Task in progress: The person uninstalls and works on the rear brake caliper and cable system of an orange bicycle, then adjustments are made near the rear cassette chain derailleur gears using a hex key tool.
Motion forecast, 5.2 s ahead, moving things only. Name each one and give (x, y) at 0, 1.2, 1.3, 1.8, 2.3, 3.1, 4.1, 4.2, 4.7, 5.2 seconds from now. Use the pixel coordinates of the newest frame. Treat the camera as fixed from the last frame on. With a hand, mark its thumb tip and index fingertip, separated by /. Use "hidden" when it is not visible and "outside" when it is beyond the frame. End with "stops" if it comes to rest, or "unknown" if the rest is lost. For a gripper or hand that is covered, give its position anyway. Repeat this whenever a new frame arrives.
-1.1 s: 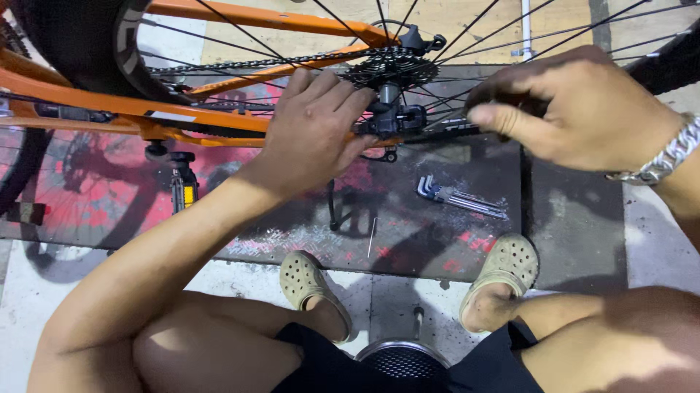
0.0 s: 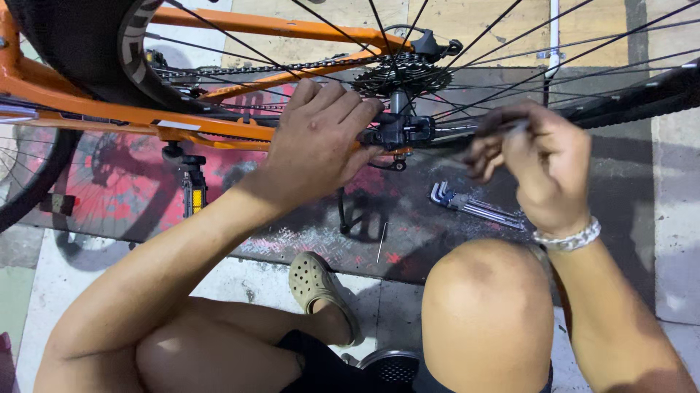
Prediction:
thin silver hex key: (382, 241) (382, 241) (382, 241) (407, 217) (431, 194) hidden hidden hidden hidden hidden
hex key set in blue holder: (472, 206) (472, 206) (472, 206) (465, 206) (457, 205) (457, 210) hidden hidden hidden hidden
small dark brake pads: (514, 128) (526, 125) (592, 102) hidden hidden hidden hidden hidden hidden hidden
left hand: (377, 156)/(375, 108) (378, 235)/(385, 218) (371, 258)/(369, 242) (402, 235)/(390, 228) (406, 185)/(411, 190) (428, 200)/(423, 198) (450, 261)/(436, 252) (458, 270)/(443, 261) outside outside
right hand: (502, 124)/(486, 123) (549, 71)/(544, 132) (611, 74)/(594, 126) (463, 201)/(473, 207) (453, 215)/(465, 191) (453, 225)/(465, 198) (518, 235)/(519, 223) (542, 234)/(542, 223) outside outside

